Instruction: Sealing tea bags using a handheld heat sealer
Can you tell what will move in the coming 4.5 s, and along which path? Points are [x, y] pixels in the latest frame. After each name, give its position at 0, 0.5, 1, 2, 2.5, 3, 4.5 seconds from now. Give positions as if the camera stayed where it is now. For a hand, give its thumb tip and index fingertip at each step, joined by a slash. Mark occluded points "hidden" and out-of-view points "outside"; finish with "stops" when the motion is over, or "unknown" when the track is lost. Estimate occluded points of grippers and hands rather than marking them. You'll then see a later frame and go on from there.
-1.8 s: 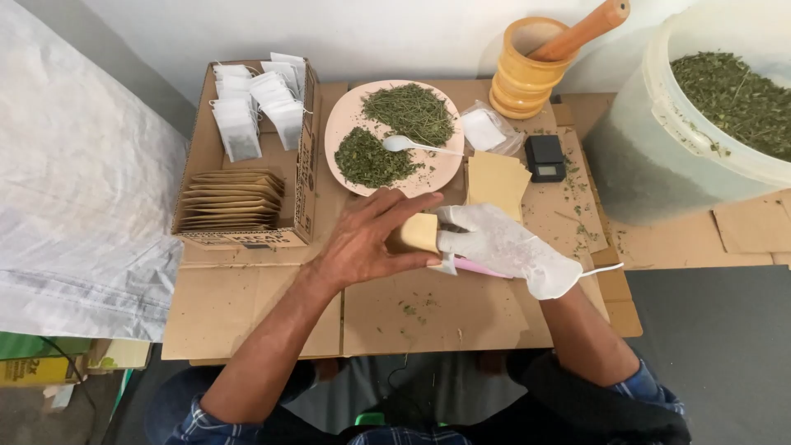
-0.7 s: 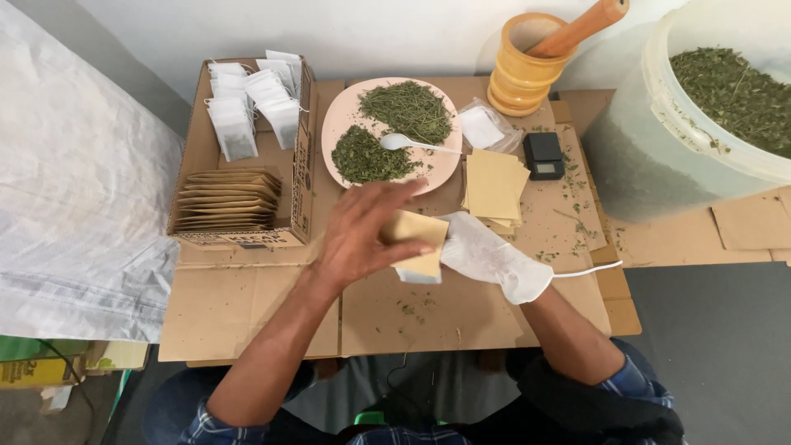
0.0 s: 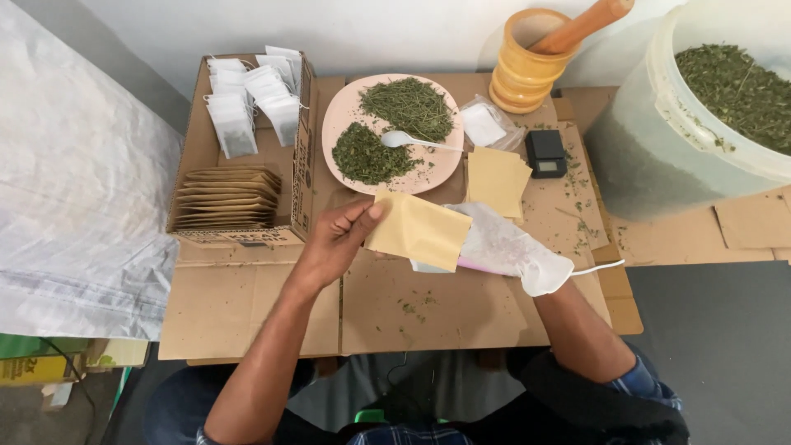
white filled tea bag: [429, 266] [430, 268] [421, 271] [444, 246] [455, 234] [470, 217] [446, 200]
left hand: [381, 207]/[352, 235] [376, 204]/[357, 237] [367, 201]/[383, 221] [435, 271]/[450, 215] [426, 253]/[410, 188] [434, 256]/[417, 192] [446, 258]/[414, 185]
right hand: [429, 256]/[426, 243] [423, 254]/[416, 230] [416, 250]/[410, 234] [430, 243]/[433, 238] [446, 205]/[446, 197] [484, 181]/[472, 180] [450, 191]/[446, 177]

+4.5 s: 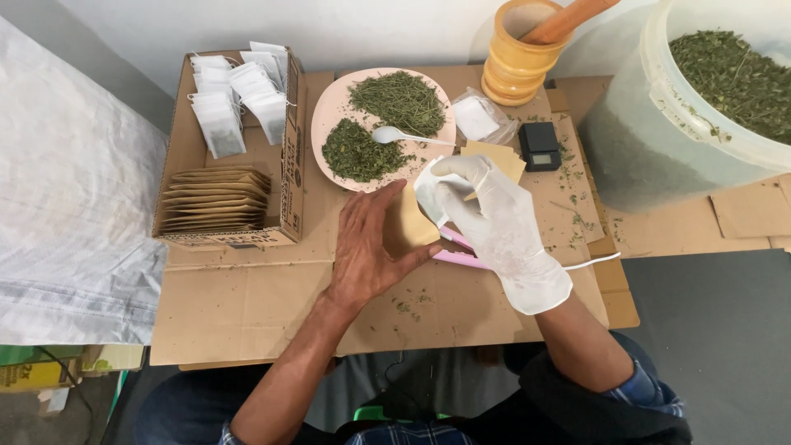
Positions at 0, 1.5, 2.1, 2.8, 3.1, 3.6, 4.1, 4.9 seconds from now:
kraft paper pouch: [409, 220] [398, 213] [395, 216] [386, 222] [391, 223] [393, 228] [411, 183] [390, 212]
white filled tea bag: [434, 198] [426, 201] [418, 204] [400, 220] [400, 221] hidden hidden hidden
left hand: [437, 256]/[402, 183] [422, 234]/[390, 181] [416, 231]/[389, 189] [409, 228]/[387, 187] [410, 234]/[394, 193] [417, 237]/[398, 194] [337, 190]/[350, 163] [344, 193]/[362, 216]
right hand: [438, 188]/[433, 174] [421, 205]/[423, 195] [418, 208]/[417, 203] [393, 230]/[394, 219] [399, 233]/[398, 225] [385, 252]/[390, 246] [433, 189]/[423, 179] [382, 222]/[370, 219]

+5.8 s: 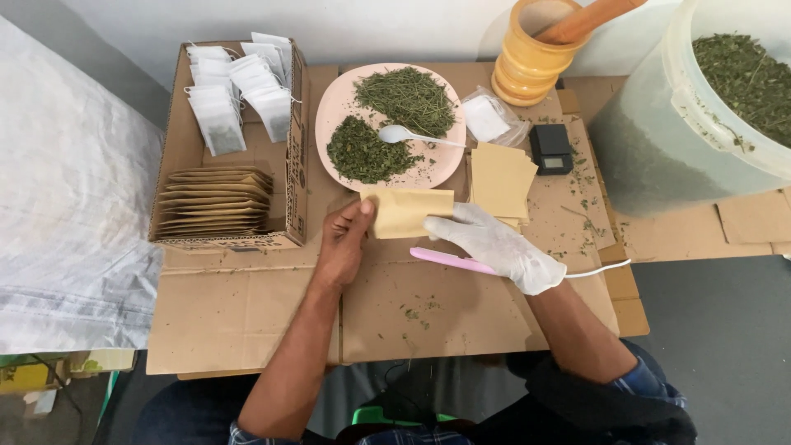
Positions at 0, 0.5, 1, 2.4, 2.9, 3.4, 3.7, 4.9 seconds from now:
kraft paper pouch: [407, 211] [408, 219] [404, 227] [406, 224] [401, 216] [394, 212] [392, 212] [416, 246]
left hand: [361, 206]/[379, 211] [369, 213]/[385, 222] [396, 232]/[395, 232] [404, 240]/[419, 228] [396, 232]/[408, 214] [391, 232]/[404, 210] [392, 232]/[403, 207] [396, 230]/[405, 219]
right hand: [416, 227]/[408, 235] [407, 239]/[393, 238] [404, 240]/[385, 245] [426, 224]/[417, 220] [424, 215]/[424, 206] [417, 212]/[421, 197] [440, 205]/[436, 174] [423, 227]/[423, 220]

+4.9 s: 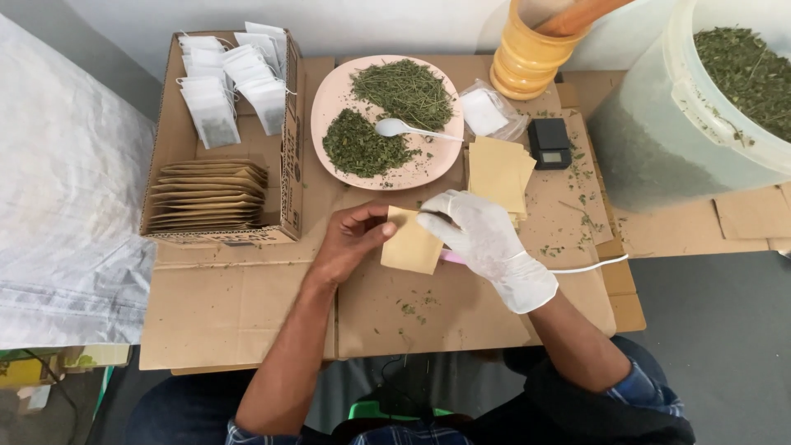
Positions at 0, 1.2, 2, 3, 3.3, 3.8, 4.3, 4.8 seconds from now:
kraft paper pouch: [413, 241] [397, 250] [399, 247] [378, 191] [381, 195] [385, 194] [399, 209] [405, 210]
pink handheld heat sealer: [452, 257] [452, 257] [452, 257] [452, 257] [459, 252] [490, 221] [433, 214] [443, 200]
left hand: [393, 225]/[402, 213] [391, 202]/[398, 197] [394, 211]/[396, 211] [358, 187]/[360, 184] [360, 192]/[362, 188] [360, 195]/[363, 187] [379, 203]/[386, 194] [379, 205]/[386, 194]
right hand: [421, 222]/[420, 215] [409, 219]/[412, 220] [407, 215]/[404, 215] [467, 229]/[476, 201] [463, 277]/[474, 232] [490, 236]/[503, 207] [432, 229]/[443, 184] [429, 222]/[439, 186]

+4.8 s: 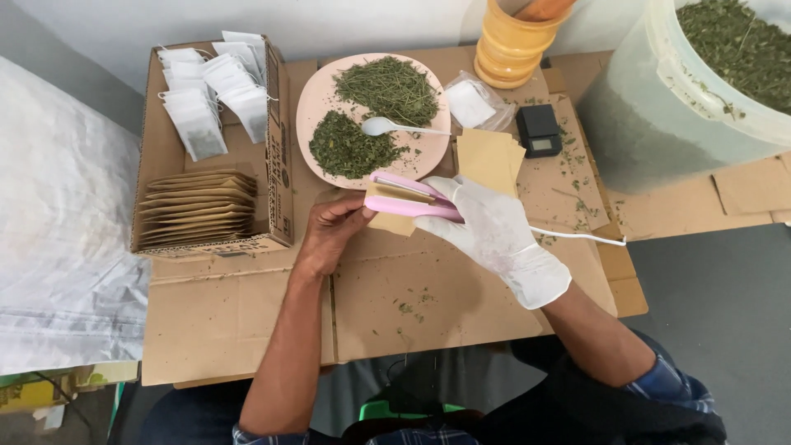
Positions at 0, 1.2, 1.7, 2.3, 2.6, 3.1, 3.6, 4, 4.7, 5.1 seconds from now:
pink handheld heat sealer: [418, 200] [415, 192] [416, 190] [421, 186] [422, 183] [421, 183] [416, 188] [413, 191] stops
left hand: [369, 207]/[375, 195] [371, 206]/[377, 194] [371, 203]/[378, 193] [362, 202]/[372, 192] [367, 203]/[379, 192] [373, 208]/[383, 192] [369, 205]/[378, 186] [375, 205]/[376, 175] [384, 206]/[389, 203] [384, 208]/[387, 208]
right hand: [419, 221]/[427, 184] [420, 210]/[428, 184] [421, 207]/[429, 182] [425, 202]/[434, 177] [425, 202]/[436, 175] [425, 202]/[435, 178] [425, 204]/[429, 178] [420, 209]/[423, 180] stops

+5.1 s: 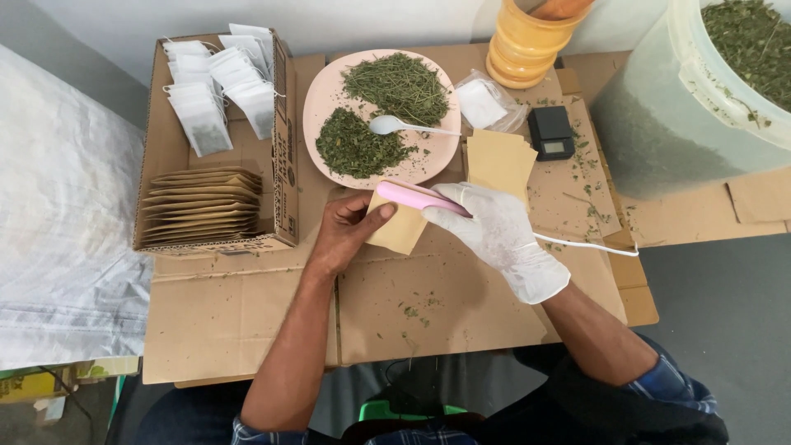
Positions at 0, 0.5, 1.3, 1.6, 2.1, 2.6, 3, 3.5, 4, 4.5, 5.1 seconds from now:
left hand: [391, 208]/[394, 208] [390, 209]/[393, 209] [391, 211]/[394, 209] [392, 209]/[395, 211] [391, 213]/[394, 213] [411, 232]/[406, 227] [405, 231]/[401, 231] [408, 230]/[406, 228] [408, 230]/[406, 228] [407, 224]/[406, 223] [408, 223]/[407, 224]
right hand: [427, 213]/[432, 190] [425, 213]/[431, 191] [423, 206]/[427, 198] [424, 205]/[429, 198] [427, 206]/[427, 204] [431, 203]/[430, 216] [430, 203]/[432, 226] [432, 205]/[428, 227] [433, 205]/[428, 226] [430, 201]/[430, 208] [431, 201]/[436, 193]

